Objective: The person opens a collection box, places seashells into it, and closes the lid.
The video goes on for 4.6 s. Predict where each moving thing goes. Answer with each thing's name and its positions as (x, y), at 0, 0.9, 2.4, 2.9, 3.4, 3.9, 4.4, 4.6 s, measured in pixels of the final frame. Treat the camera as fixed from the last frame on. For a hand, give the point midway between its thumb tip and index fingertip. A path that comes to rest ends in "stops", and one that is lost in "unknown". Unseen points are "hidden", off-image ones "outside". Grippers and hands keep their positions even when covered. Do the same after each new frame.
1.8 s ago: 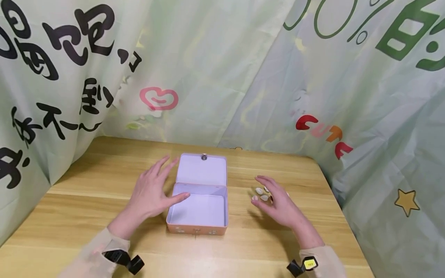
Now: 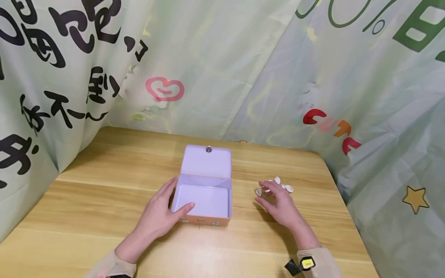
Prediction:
small round white seashell: (259, 192) (259, 192) (259, 192) (259, 188) (257, 182) (250, 178) (236, 176) (229, 177)
left hand: (189, 191) (187, 195) (189, 199) stops
right hand: (263, 192) (262, 192) (262, 194) (263, 190) (261, 184) (253, 181) (239, 180) (232, 180)

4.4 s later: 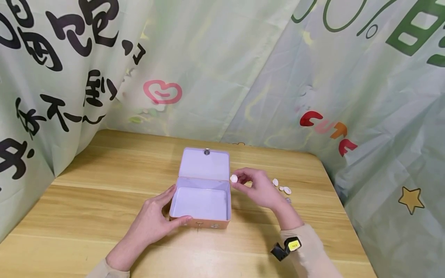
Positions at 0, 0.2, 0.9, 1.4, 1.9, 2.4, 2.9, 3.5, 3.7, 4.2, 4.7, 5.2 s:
small round white seashell: (234, 178) (227, 179) (208, 184) (203, 187) (202, 187) (205, 197) stops
right hand: (237, 182) (230, 182) (211, 188) (206, 191) (205, 192) (210, 190) (227, 186) (258, 183) (266, 186) (279, 192) (283, 195) (283, 197)

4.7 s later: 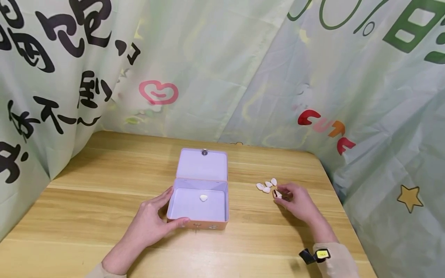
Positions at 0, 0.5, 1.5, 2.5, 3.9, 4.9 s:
brown and cream spiky conch shell: (277, 195) (277, 194) (269, 182) (239, 174) (200, 184) (191, 193)
right hand: (281, 195) (281, 196) (273, 184) (243, 177) (203, 189) (195, 197)

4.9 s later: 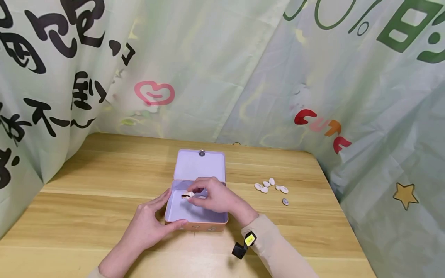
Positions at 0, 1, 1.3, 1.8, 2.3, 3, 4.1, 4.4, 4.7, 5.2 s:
brown and cream spiky conch shell: (188, 195) (209, 220) stops
oval white seashell: (264, 190) hidden hidden hidden (264, 189) (265, 187) (242, 177) (233, 175) (225, 176) (209, 181)
right hand: (193, 198) (243, 182) (257, 184) (269, 187) (269, 191) (268, 189) (244, 180) (236, 180) (228, 180) (211, 185)

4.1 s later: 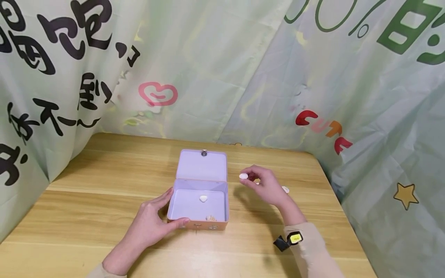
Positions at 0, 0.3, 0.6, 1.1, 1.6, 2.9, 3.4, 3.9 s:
oval white seashell: (243, 176) (235, 175) (227, 175) (211, 180) (201, 186) (194, 200) stops
right hand: (245, 179) (237, 179) (230, 179) (213, 184) (203, 190) (197, 195) (211, 187) (245, 174)

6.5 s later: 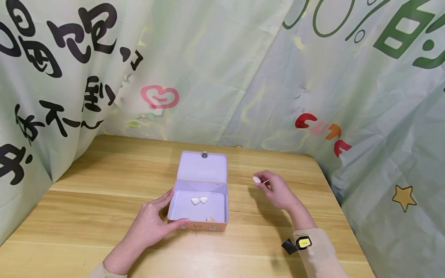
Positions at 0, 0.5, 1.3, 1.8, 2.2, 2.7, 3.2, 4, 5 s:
elongated white seashell: (257, 180) (248, 177) (227, 179) (213, 182) (204, 188) (196, 194) (194, 198) (187, 206) (187, 206)
right hand: (260, 181) (251, 179) (231, 181) (216, 185) (207, 191) (199, 198) (196, 202) (198, 197) (248, 179)

